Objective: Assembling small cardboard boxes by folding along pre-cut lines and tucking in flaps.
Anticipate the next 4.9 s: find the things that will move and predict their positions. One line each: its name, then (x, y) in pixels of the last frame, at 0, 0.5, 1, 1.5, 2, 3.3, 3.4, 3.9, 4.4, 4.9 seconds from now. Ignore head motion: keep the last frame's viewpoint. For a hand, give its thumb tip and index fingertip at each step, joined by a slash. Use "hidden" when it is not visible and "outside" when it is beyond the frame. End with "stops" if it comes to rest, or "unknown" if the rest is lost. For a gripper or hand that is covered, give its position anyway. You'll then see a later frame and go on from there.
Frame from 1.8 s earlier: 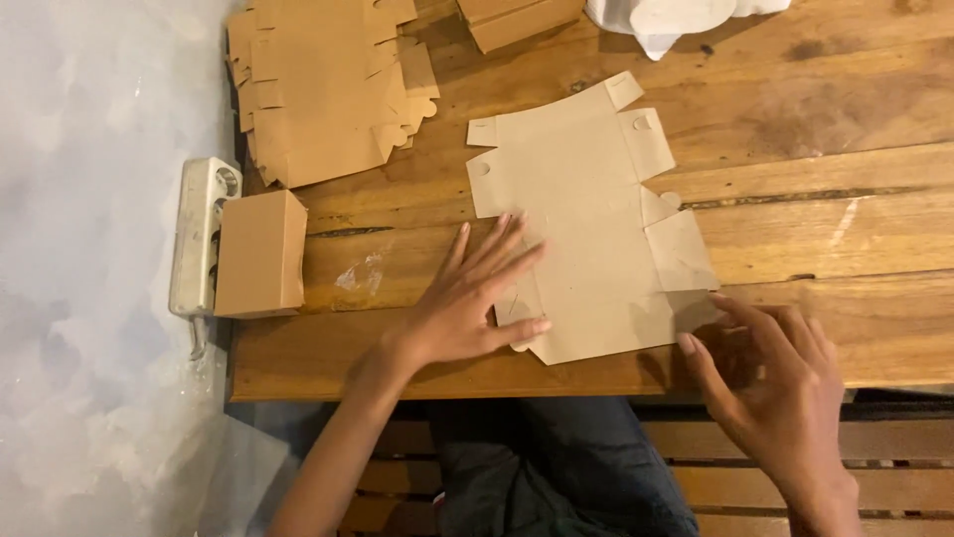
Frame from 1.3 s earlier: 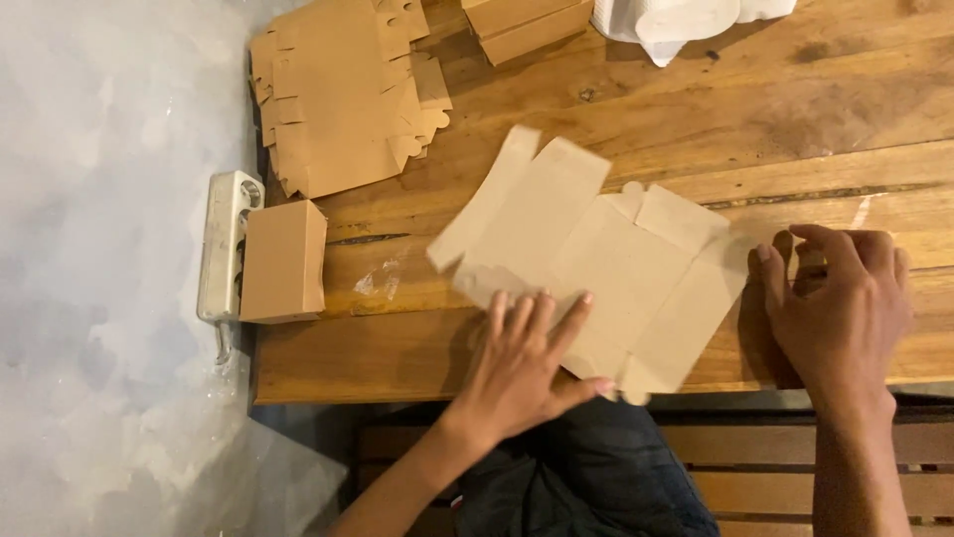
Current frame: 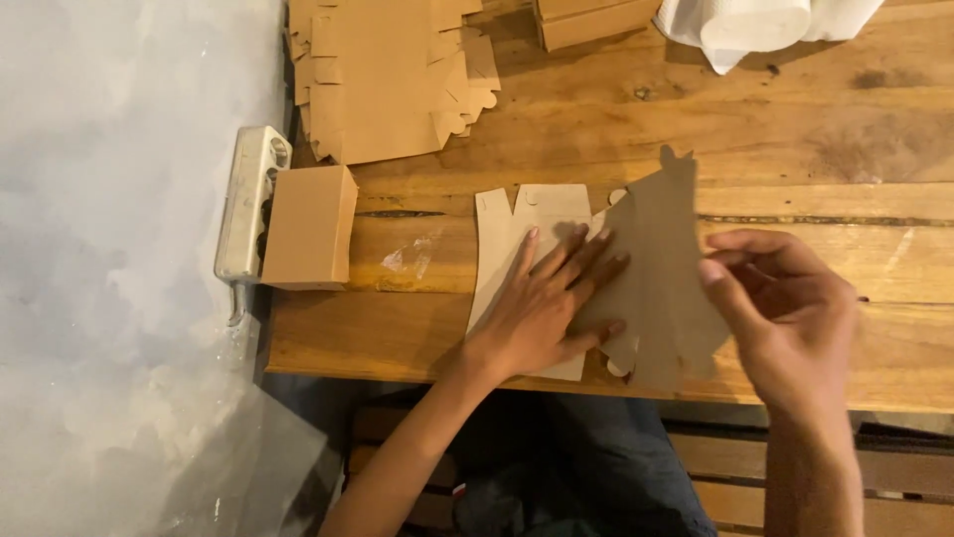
die-cut cardboard box blank: (604, 280) (569, 277) stops
left hand: (620, 330)/(626, 253) (573, 335)/(586, 271) (580, 341)/(585, 232) (586, 357)/(583, 230) (590, 367)/(580, 238) (588, 358)/(582, 230) (587, 356)/(581, 230) (588, 357)/(585, 230) (587, 356)/(593, 243) (587, 356)/(593, 243)
right hand: (703, 271)/(712, 253) (583, 268)/(580, 252) (573, 340)/(557, 293) (598, 341)/(590, 270) (618, 232)/(621, 180) (640, 231)/(694, 153) (640, 225)/(698, 147) (628, 331)/(696, 224) (624, 255)/(693, 166) (624, 284)/(682, 203)

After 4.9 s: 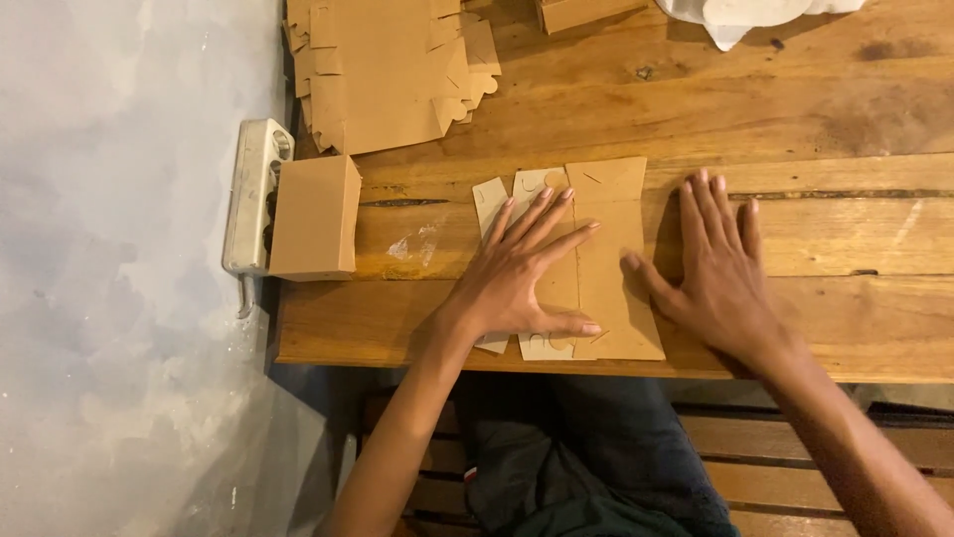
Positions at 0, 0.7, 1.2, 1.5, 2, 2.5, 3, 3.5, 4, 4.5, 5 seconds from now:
die-cut cardboard box blank: (575, 263) (576, 263) (572, 264) (576, 264) (574, 269) (572, 267) (576, 267) (583, 266) (575, 268) (594, 267) (667, 279)
left hand: (593, 336)/(597, 223) (594, 335)/(596, 222) (595, 334)/(598, 222) (596, 337)/(600, 222) (594, 343)/(600, 227) (592, 340)/(599, 225) (593, 340)/(601, 225) (586, 293)/(576, 222) (571, 267)/(538, 196) (570, 195)/(565, 156) (723, 188)/(714, 162)
right hand: (629, 263)/(686, 180) (624, 237)/(681, 162) (625, 159)/(672, 100) (621, 229)/(640, 158) (632, 244)/(637, 189) (622, 245)/(671, 161) (623, 305)/(687, 183) (636, 224)/(690, 131) (637, 306)/(674, 178) (717, 210)/(700, 192) (948, 217)/(925, 200)

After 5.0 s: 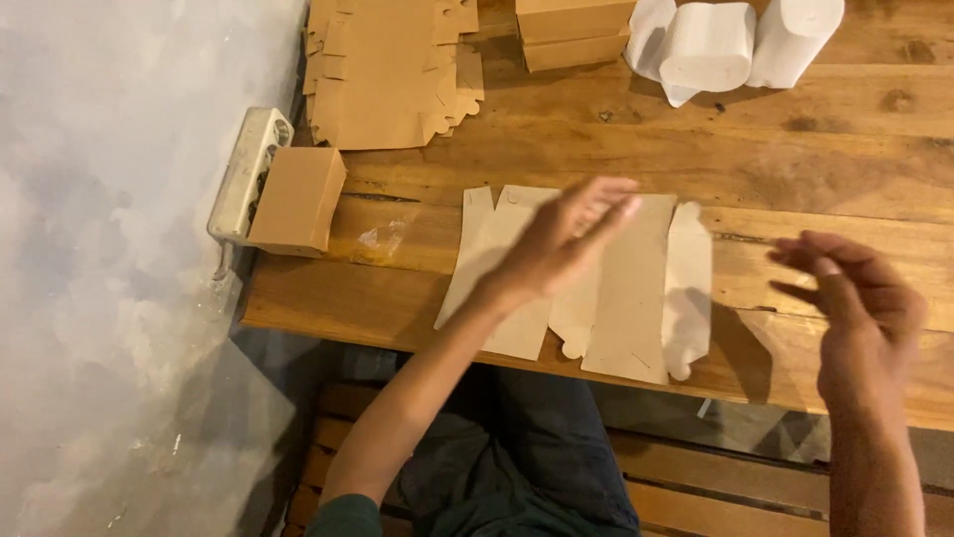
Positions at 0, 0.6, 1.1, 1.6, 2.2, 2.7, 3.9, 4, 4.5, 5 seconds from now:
die-cut cardboard box blank: (581, 283) (574, 271) (547, 264) (584, 274) stops
left hand: (624, 208)/(633, 192) (477, 237)/(465, 197) (453, 211)/(470, 181) (546, 304)/(557, 259) (540, 258)/(528, 174) (536, 305)/(516, 198) (529, 288)/(508, 193) (528, 307)/(507, 206) (529, 250)/(505, 170) (530, 266)/(509, 178)
right hand: (813, 262)/(798, 245) (540, 307)/(560, 247) (526, 301)/(524, 250) (642, 281)/(631, 232) (572, 311)/(572, 252) stops

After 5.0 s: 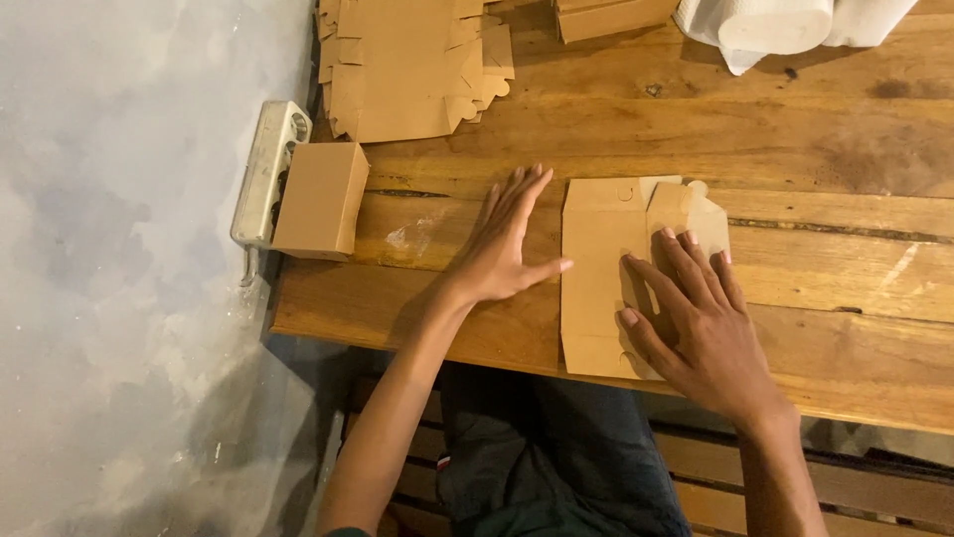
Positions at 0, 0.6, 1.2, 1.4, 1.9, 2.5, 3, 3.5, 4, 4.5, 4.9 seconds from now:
die-cut cardboard box blank: (639, 276) (638, 277) (639, 276) (639, 275) (641, 277) (639, 277) (643, 277) (653, 280) (660, 284) (573, 276) (575, 230)
left hand: (572, 265)/(548, 168) (569, 316)/(551, 215) (576, 229)/(555, 151) (583, 282)/(563, 183) (574, 300)/(553, 203) (569, 219)/(548, 162) (579, 302)/(555, 216) (627, 254)/(611, 174) (660, 281)/(700, 170) (497, 274)/(501, 187) (640, 361)/(653, 248)
right hand: (627, 318)/(627, 257) (628, 321)/(628, 258) (628, 319)/(629, 257) (629, 320)/(630, 256) (629, 320)/(630, 256) (631, 319)/(632, 259) (632, 322)/(636, 259) (707, 308)/(727, 224) (721, 306)/(760, 215) (666, 312)/(669, 252) (698, 284)/(677, 214)

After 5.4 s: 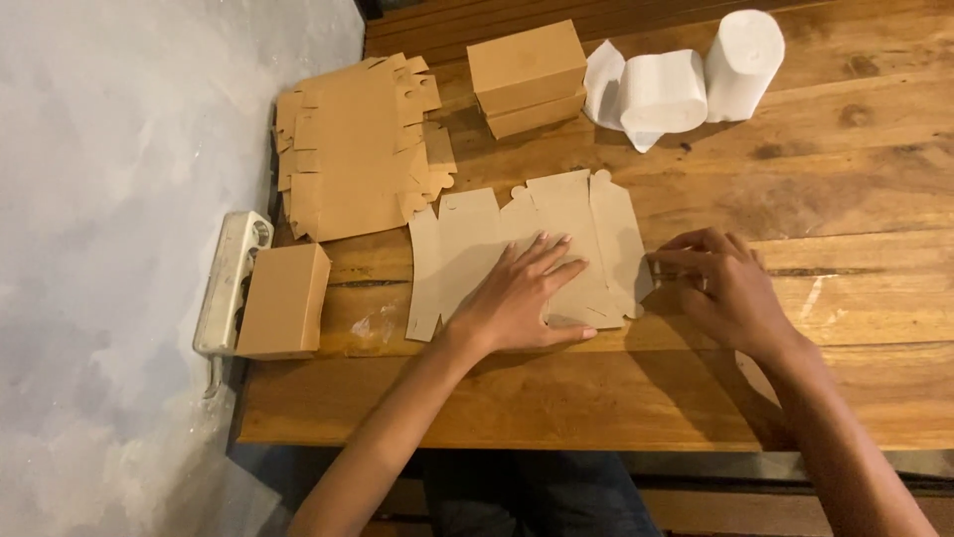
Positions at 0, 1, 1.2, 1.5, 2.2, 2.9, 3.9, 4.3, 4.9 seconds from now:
die-cut cardboard box blank: (529, 255) (516, 244) (516, 244) (514, 241) (513, 241) (517, 240) (525, 240) (520, 252) (532, 258)
left hand: (591, 339)/(586, 261) (568, 264)/(576, 268) (566, 260)/(576, 265) (564, 261)/(575, 265) (567, 263)/(575, 269) (579, 278)/(584, 270) (535, 314)/(549, 280) (542, 302)/(547, 296) (572, 301)/(570, 247)
right hand: (686, 291)/(651, 257) (609, 278)/(613, 269) (603, 276)/(610, 263) (597, 270)/(598, 265) (600, 280)/(611, 275) (599, 293)/(595, 247) (607, 256)/(617, 268) (600, 274)/(595, 271) (594, 274)/(593, 282)

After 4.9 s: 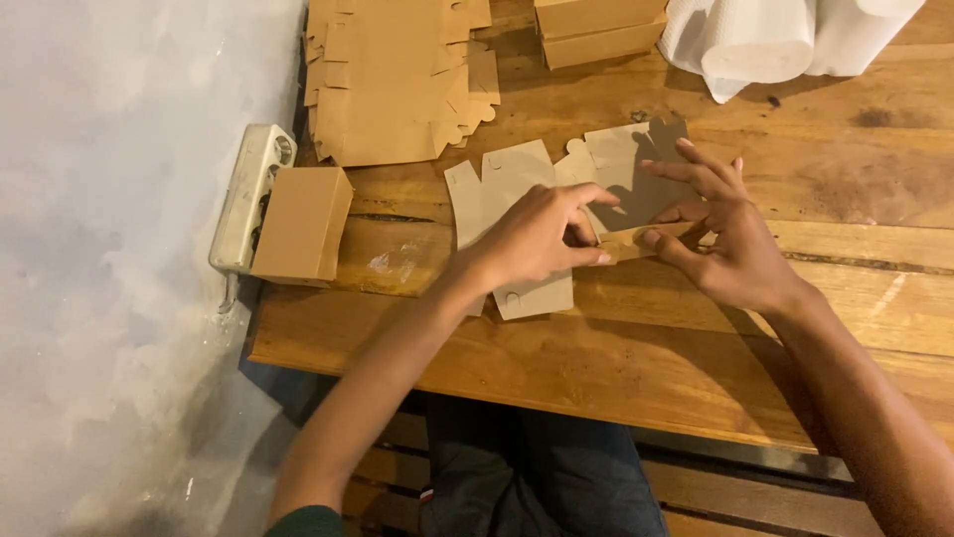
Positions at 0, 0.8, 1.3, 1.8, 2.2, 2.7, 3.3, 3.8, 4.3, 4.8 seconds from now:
die-cut cardboard box blank: (574, 212) (591, 216) (594, 218) (588, 217) (587, 214) (584, 212) (585, 210) (625, 244) (656, 261) (647, 230)
left hand: (611, 265)/(619, 205) (616, 270)/(625, 234) (618, 269)/(625, 235) (619, 279)/(629, 244) (611, 270)/(626, 232) (608, 264)/(630, 225) (609, 262)/(634, 226) (562, 296)/(585, 311) (527, 157)/(591, 145) (583, 319)/(588, 312)
right hand: (642, 239)/(639, 247) (647, 244)/(646, 240) (649, 244)/(649, 246) (641, 256)/(636, 253) (644, 258)/(635, 256) (636, 260)/(637, 251) (643, 265)/(641, 256) (762, 178)/(734, 184) (748, 342)/(710, 295) (631, 357)/(620, 327)

